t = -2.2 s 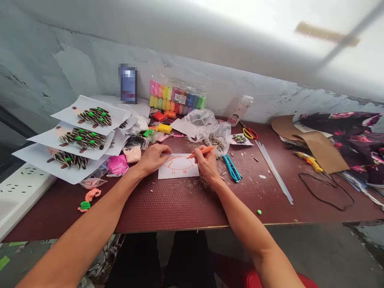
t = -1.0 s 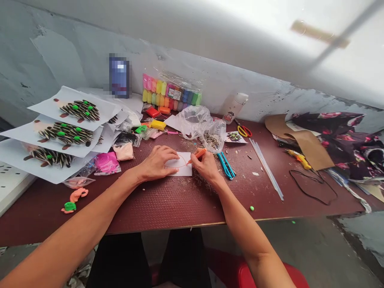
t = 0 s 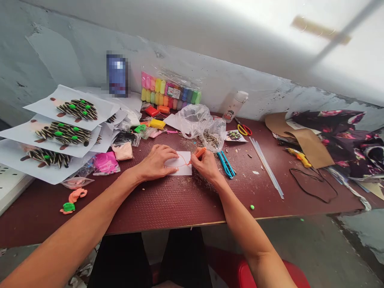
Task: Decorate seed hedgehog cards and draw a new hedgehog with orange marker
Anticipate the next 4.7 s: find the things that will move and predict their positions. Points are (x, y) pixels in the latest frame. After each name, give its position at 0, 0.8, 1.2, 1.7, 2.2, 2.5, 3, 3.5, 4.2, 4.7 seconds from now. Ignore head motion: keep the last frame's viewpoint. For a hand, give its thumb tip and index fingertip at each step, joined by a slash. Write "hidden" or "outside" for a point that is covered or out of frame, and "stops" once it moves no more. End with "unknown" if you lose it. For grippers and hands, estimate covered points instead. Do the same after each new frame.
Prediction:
orange marker: (199, 154) (203, 150) (202, 152) (199, 153) (183, 148) (189, 148) (189, 149) (180, 152) (182, 151) (186, 151)
left hand: (177, 169)/(180, 161) (160, 148)/(164, 146) (157, 150)/(160, 148) (156, 152)/(159, 152) (158, 151)/(162, 151) stops
right hand: (193, 156)/(197, 161) (195, 147)/(195, 154) (193, 148)/(189, 152) (191, 150)/(191, 155) (175, 147)/(179, 153) (182, 145)/(184, 151) (180, 146)/(182, 152) (172, 152)/(171, 156) (175, 150)/(173, 155) (179, 149)/(178, 154)

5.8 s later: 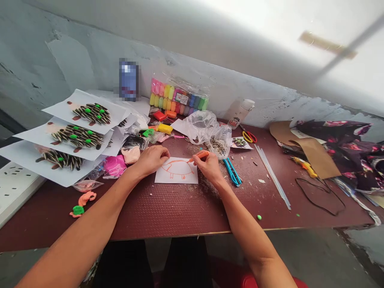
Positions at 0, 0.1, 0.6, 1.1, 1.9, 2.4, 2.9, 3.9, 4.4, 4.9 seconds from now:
orange marker: (200, 156) (201, 156) (202, 157) (203, 157) (187, 163) stops
right hand: (194, 156)/(191, 162) (194, 157)/(191, 162) (195, 158)/(192, 163) (199, 157)/(199, 162) (182, 161)/(178, 164) stops

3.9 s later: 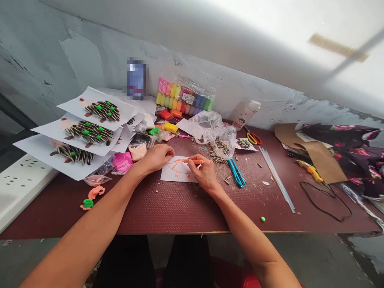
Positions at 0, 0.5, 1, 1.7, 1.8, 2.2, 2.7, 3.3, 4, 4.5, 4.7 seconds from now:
orange marker: (193, 162) (192, 162) (191, 163) (190, 164) (191, 163) (191, 163) (189, 165) (196, 156) (188, 160) stops
right hand: (189, 160)/(187, 165) (188, 160)/(185, 164) (187, 161)/(184, 165) (186, 162)/(183, 166) (186, 162)/(183, 166) (186, 162)/(183, 166) (184, 163)/(182, 169) (188, 155)/(185, 156) (182, 157)/(177, 162) stops

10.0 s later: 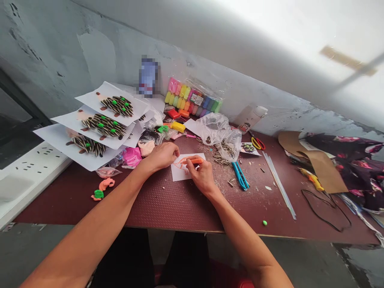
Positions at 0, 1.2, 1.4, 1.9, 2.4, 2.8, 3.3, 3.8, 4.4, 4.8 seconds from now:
orange marker: (193, 161) (190, 163) (191, 162) (190, 163) (193, 161) (192, 162) (191, 163) (195, 161) (194, 161) (201, 158)
right hand: (187, 159)/(182, 163) (183, 161)/(178, 167) (185, 161)/(180, 166) (183, 162)/(178, 167) (186, 160)/(181, 165) (186, 160)/(182, 166) (185, 161)/(181, 167) (188, 160)/(183, 164) (188, 160)/(183, 164) (194, 156)/(190, 161)

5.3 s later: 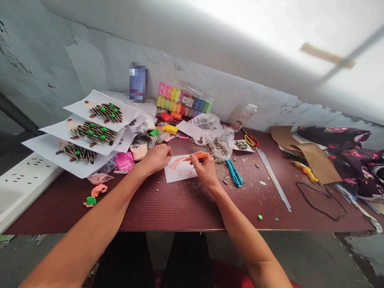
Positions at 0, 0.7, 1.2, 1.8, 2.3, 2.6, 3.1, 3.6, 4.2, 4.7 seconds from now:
orange marker: (197, 157) (192, 163) (189, 164) (189, 165) (189, 164) (189, 164) (190, 164) (189, 166) (197, 159) (193, 160)
right hand: (191, 155)/(188, 161) (185, 162)/(183, 168) (183, 164)/(182, 168) (183, 164)/(181, 169) (183, 164)/(181, 169) (183, 165)/(182, 170) (183, 165)/(183, 172) (182, 166)/(181, 172) (191, 157)/(189, 161) (188, 158)/(186, 162)

